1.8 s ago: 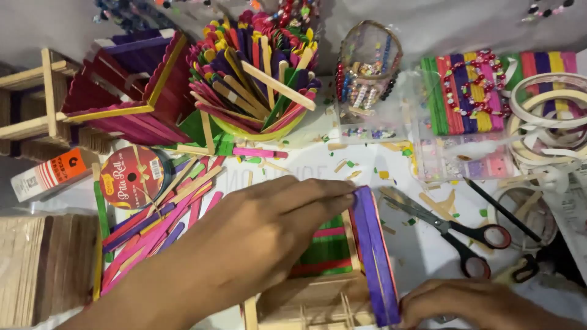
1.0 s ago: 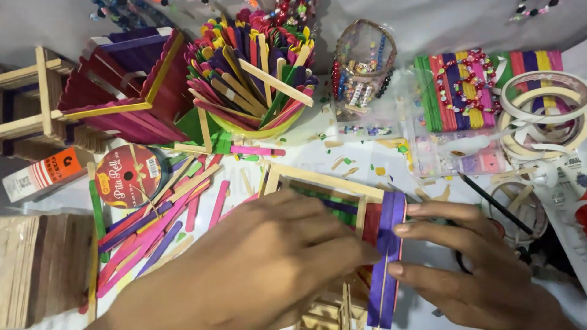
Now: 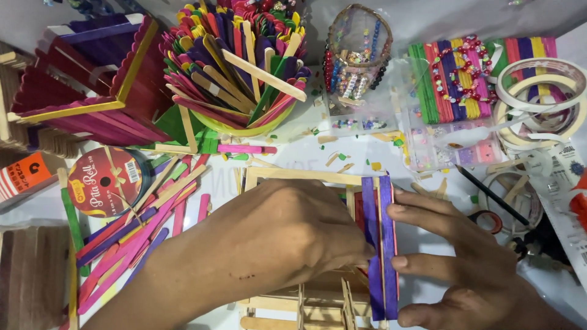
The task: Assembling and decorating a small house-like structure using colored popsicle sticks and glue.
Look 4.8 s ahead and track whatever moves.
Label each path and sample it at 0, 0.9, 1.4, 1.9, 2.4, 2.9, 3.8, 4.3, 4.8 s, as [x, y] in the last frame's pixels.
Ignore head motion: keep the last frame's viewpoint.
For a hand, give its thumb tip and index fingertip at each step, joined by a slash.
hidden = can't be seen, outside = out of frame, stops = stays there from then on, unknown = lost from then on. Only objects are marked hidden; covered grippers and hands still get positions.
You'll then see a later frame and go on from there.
popsicle stick house: [316, 252] [317, 259] [322, 258] [324, 252] [348, 242] [327, 241] [327, 241] [327, 222] [325, 214]
purple popsicle stick: [372, 248] [371, 247] [371, 242] [307, 153] [294, 190] [257, 202] [267, 203] [283, 219] [300, 241]
left hand: [376, 259]/[345, 261] [366, 289]/[394, 219] [361, 230]/[336, 246] [276, 169]/[273, 160] [269, 216]/[270, 210] [247, 230]/[222, 227] [264, 251]/[248, 233] [278, 265]/[261, 241] [308, 283]/[281, 269]
right hand: [402, 319]/[396, 265] [419, 324]/[394, 261] [423, 322]/[394, 257] [406, 295]/[402, 249] [422, 219]/[430, 200] [463, 259]/[452, 216] [415, 241]/[416, 216] [389, 254]/[392, 239] [358, 270]/[363, 272]

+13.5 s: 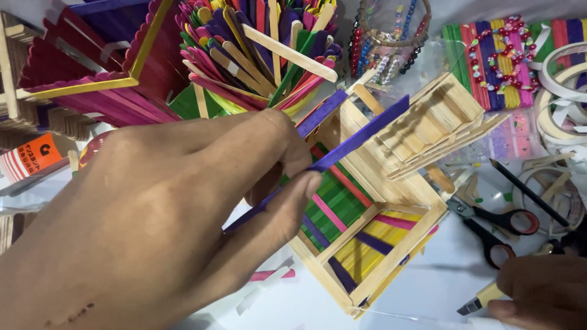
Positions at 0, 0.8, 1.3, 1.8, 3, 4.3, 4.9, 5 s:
popsicle stick house: [358, 197] [358, 197] [358, 197] [358, 197] [359, 202] [345, 198] stops
purple popsicle stick: hidden hidden [337, 329] [415, 281] [420, 324] [405, 283] [401, 282] [398, 282]
small white glue bottle: hidden [584, 298] [515, 125] [499, 124] hidden hidden hidden hidden
right hand: outside/[484, 299] [502, 219]/[508, 227] [509, 137]/[528, 128] [481, 140]/[510, 147] [486, 285]/[470, 262] [448, 243]/[438, 229] stops

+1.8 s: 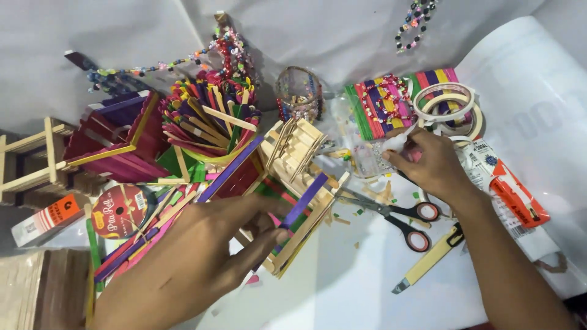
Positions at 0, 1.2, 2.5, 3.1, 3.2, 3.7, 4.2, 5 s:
purple popsicle stick: [286, 223] [291, 247] [297, 236] [297, 238] [295, 238] [300, 231] stops
left hand: [280, 237]/[289, 221] [268, 250]/[278, 242] [253, 267]/[266, 263] [261, 269]/[266, 271] [260, 269]/[266, 270] [247, 273]/[267, 270] [251, 273]/[264, 271] [264, 274]/[251, 281]
right hand: [386, 155]/[407, 157] [332, 224]/[318, 210] [329, 213]/[321, 204] [334, 214]/[324, 208] [331, 214]/[322, 205] [342, 206]/[333, 195] stops

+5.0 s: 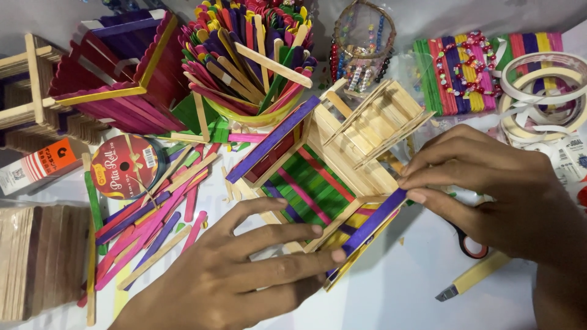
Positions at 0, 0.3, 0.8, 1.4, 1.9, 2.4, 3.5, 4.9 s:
popsicle stick house: [319, 182] [318, 183] [321, 180] [322, 184] [325, 180] [350, 179] [369, 185] [359, 167]
purple popsicle stick: [366, 232] [369, 229] [370, 226] [370, 228] [378, 218] [423, 208] [462, 214] [440, 216]
left hand: [321, 286]/[302, 291] [315, 288]/[325, 282] [322, 295]/[337, 287] [325, 269]/[328, 269] [339, 271]/[334, 275] [409, 265]/[403, 259] [467, 299]/[446, 255] [430, 260]/[427, 234]
right hand: [408, 203]/[406, 187] [410, 202]/[404, 193] [432, 218]/[405, 192] [363, 277]/[348, 267] [352, 277]/[354, 276] [408, 272]/[412, 264] [452, 258]/[460, 247] [432, 229]/[438, 221]

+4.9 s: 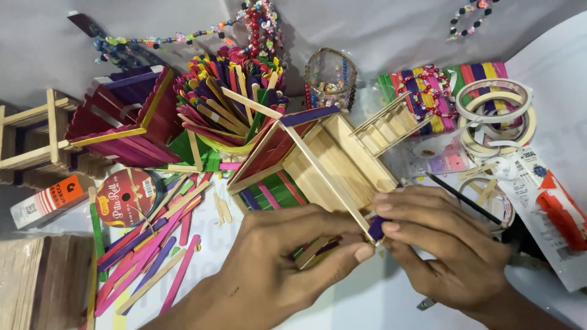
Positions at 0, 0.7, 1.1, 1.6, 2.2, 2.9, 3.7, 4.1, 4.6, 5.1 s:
popsicle stick house: [316, 183] [318, 192] [318, 187] [292, 201] [290, 210] [288, 217] [285, 206] [286, 202] stops
purple popsicle stick: [382, 220] [388, 224] [377, 231] [317, 249] [328, 258] [324, 261] [322, 251] [333, 238] [327, 242] [320, 246]
left hand: [369, 253]/[369, 234] [370, 252]/[364, 253] [359, 258]/[339, 261] [280, 288]/[267, 277] [302, 310]/[292, 287] outside [337, 260]/[334, 236] [340, 254]/[328, 238] [331, 244]/[328, 246] [333, 249]/[326, 239]
right hand: [384, 232]/[386, 225] [394, 252]/[395, 237] [377, 265]/[374, 252] [367, 230]/[366, 218] [364, 231]/[361, 231] [360, 231]/[360, 229] [350, 228]/[353, 224] [352, 229]/[355, 215] [346, 227]/[351, 217] [356, 236]/[350, 230]

